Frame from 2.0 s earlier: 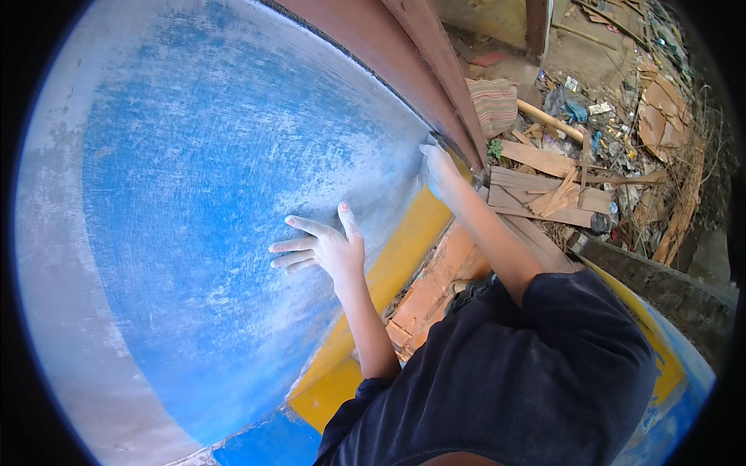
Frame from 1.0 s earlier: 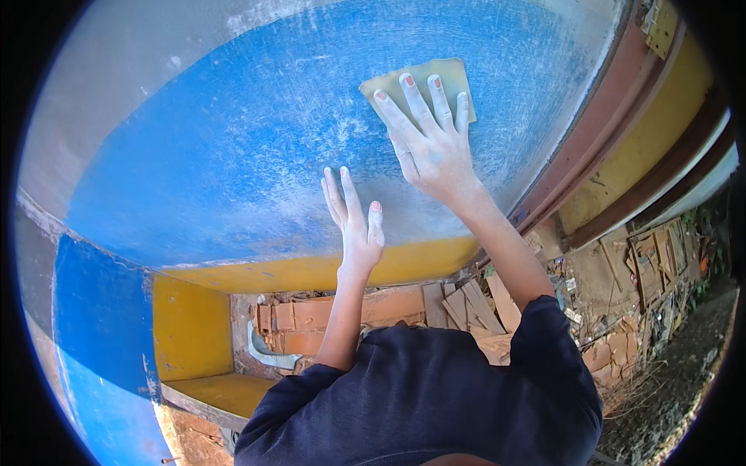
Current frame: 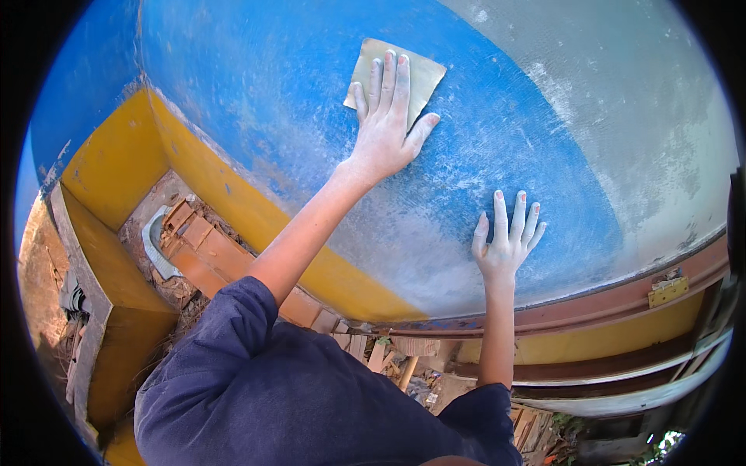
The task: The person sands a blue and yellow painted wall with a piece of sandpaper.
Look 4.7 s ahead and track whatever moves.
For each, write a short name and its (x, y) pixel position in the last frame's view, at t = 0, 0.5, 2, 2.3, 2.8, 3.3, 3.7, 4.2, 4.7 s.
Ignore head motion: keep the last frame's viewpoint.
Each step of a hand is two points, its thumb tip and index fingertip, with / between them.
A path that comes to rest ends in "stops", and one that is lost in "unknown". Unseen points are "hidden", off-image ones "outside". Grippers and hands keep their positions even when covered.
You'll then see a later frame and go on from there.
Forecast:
beige sandpaper sheet: (393, 84) (320, 71) (251, 71) (319, 146) (263, 99) (197, 16) (172, 3) (168, 1) outside
left hand: (432, 122)/(396, 64) (361, 95)/(324, 61) (281, 92)/(260, 65) (335, 169)/(328, 132) (273, 118)/(267, 85) (205, 27)/(200, 7) (182, 11)/outside (176, 10)/outside (166, 4)/outside
right hand: (485, 215)/(496, 193) (441, 191)/(450, 168) (350, 112)/(347, 97) (342, 117)/(340, 104) (271, 80)/(269, 73) (213, 4)/outside unknown

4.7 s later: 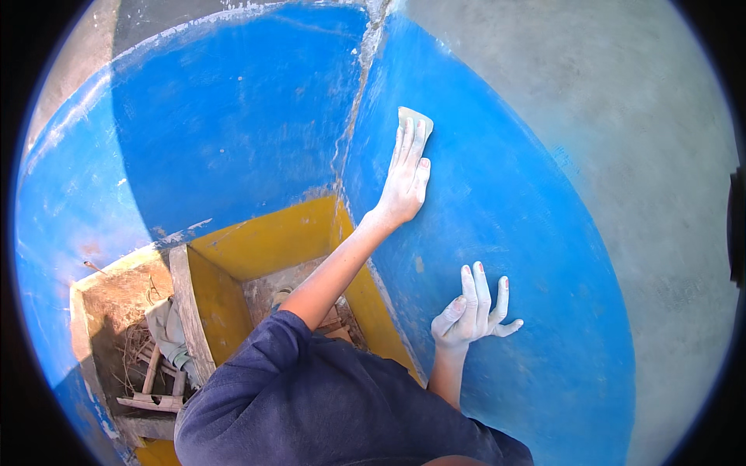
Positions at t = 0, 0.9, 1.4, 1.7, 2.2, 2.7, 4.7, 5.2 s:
beige sandpaper sheet: (413, 132) (441, 68) (442, 87) (440, 126) (448, 158) (440, 156) (520, 266) (490, 311)
left hand: (427, 169)/(423, 130) (443, 111)/(454, 67) (444, 126)/(455, 79) (443, 154)/(463, 109) (446, 193)/(471, 151) (434, 193)/(462, 158) (453, 161)/(478, 130) (449, 164)/(468, 121)
right hand: (461, 296)/(466, 267) (404, 220)/(415, 200) (442, 248)/(470, 245) (444, 235)/(474, 237) (437, 237)/(469, 236) (453, 203)/(480, 186) (499, 251)/(545, 270) (470, 293)/(504, 306)

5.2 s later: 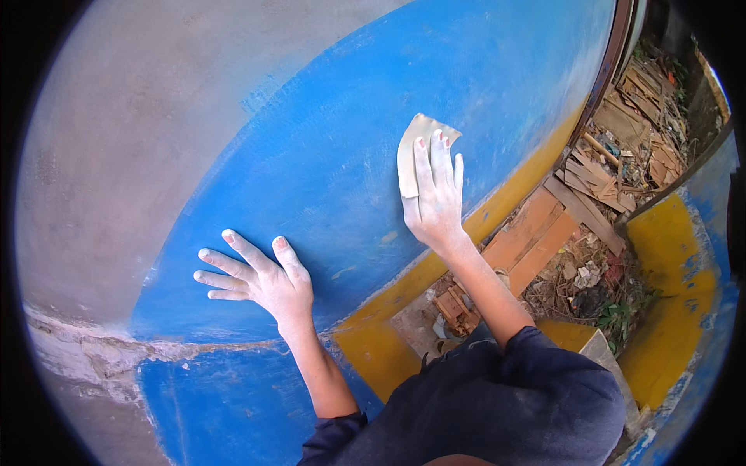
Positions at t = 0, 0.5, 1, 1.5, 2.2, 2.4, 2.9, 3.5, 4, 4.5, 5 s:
beige sandpaper sheet: (425, 155) (423, 113) (412, 73) (506, 63) (532, 107) (551, 82) (567, 77) (582, 56) (583, 52) (594, 33) (596, 43)
left hand: (276, 239)/(223, 229) (337, 240)/(288, 231) (374, 242)/(321, 229) (407, 168)/(333, 155) (488, 99)/(461, 63) (483, 104)/(458, 67) (518, 78)/(487, 37) (553, 89)/(532, 53) (566, 84)/(551, 57) (567, 73)/(555, 52) (563, 77)/(551, 57)
right hand: (410, 181)/(418, 140) (410, 149)/(417, 98) (384, 128)/(399, 65) (485, 90)/(503, 53) (520, 121)/(531, 102) (539, 89)/(550, 79) (559, 83)/(565, 74) (573, 60)/(577, 56) (575, 59)/(579, 50) (590, 41)/(589, 30) (591, 47)/(593, 38)

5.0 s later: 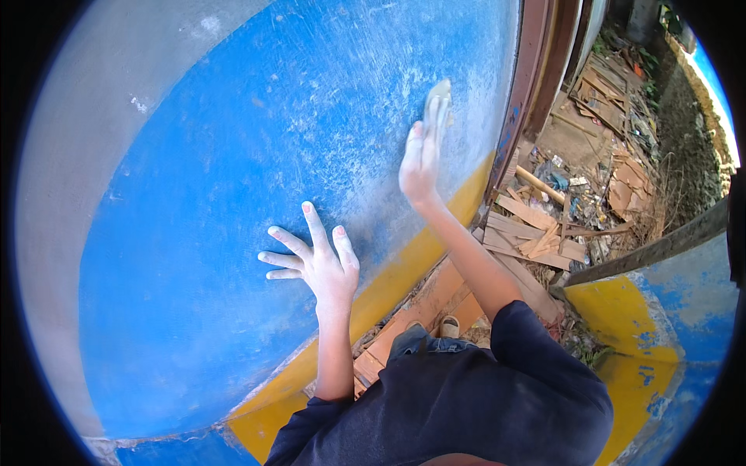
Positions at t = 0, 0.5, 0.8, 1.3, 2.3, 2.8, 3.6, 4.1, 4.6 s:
beige sandpaper sheet: (438, 107) (424, 115) (419, 167) (451, 65) hidden hidden hidden outside outside
left hand: (337, 228)/(307, 203) (353, 238)/(328, 208) (357, 237)/(327, 208) (372, 172)/(332, 141) unknown
right hand: (419, 126)/(437, 95) (414, 142)/(421, 111) (401, 188)/(404, 158) (445, 92)/(435, 62) unknown

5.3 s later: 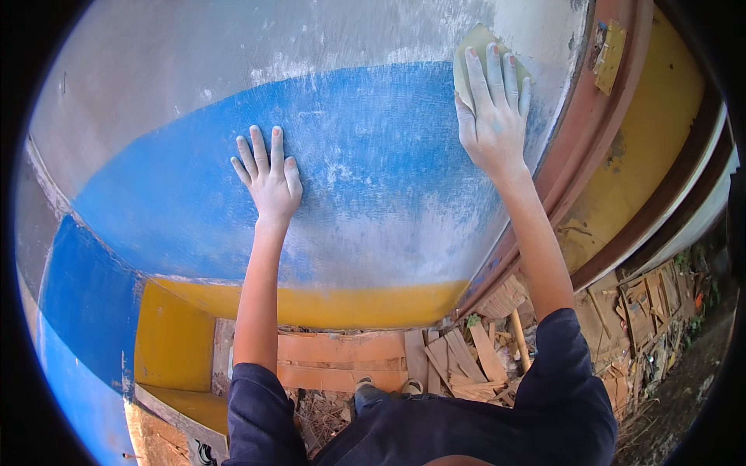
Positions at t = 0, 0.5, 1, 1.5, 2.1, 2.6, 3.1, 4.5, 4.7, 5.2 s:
beige sandpaper sheet: (487, 70) (472, 41) (428, 71) (277, 104) (239, 193) (216, 167) (296, 100) (473, 188) (492, 163) (471, 176)
left hand: (290, 159)/(277, 128) (356, 182)/(321, 153) (307, 194)/(275, 178) (260, 182)/(226, 178) (274, 213)/(249, 208) (280, 227)/(255, 227) (282, 219)/(254, 212) (352, 226)/(311, 208) (376, 220)/(325, 208) (409, 239)/(375, 218)
right hand: (453, 105)/(456, 59) (442, 67)/(451, 23) (406, 102)/(408, 56) (285, 131)/(249, 106) (248, 201)/(222, 199) (226, 173)/(203, 173) (299, 142)/(265, 119) (446, 200)/(476, 178) (458, 181)/(487, 153) (445, 198)/(457, 164)

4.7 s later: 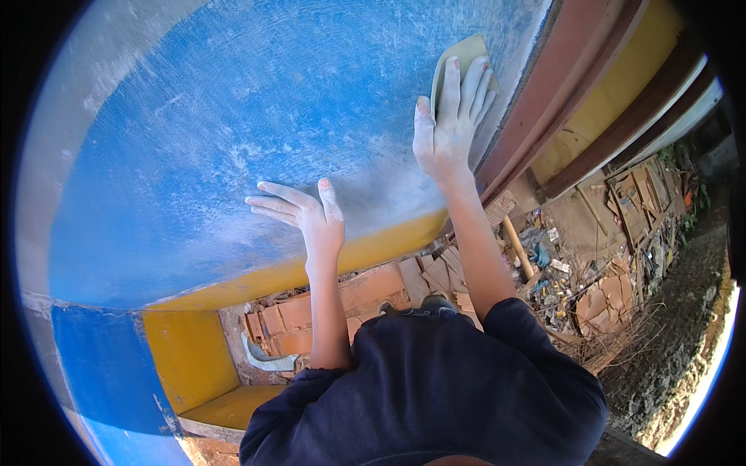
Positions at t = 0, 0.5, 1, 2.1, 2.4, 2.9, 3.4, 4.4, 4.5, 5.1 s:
beige sandpaper sheet: (462, 76) (435, 96) (413, 129) (399, 183) (387, 157) (387, 211) (369, 219) (437, 215) (424, 206) (391, 203)
left hand: (324, 180)/(261, 185) (373, 188)/(324, 177) (376, 204)/(334, 183) (306, 186)/(240, 177) stops
right hand: (418, 107)/(451, 64) (406, 130)/(412, 85) (391, 162)/(395, 119) (365, 196)/(395, 172) (358, 180)/(383, 148) (404, 201)/(420, 197) (391, 214)/(384, 211) (428, 200)/(426, 203) (424, 198)/(422, 200) (386, 199)/(403, 198)

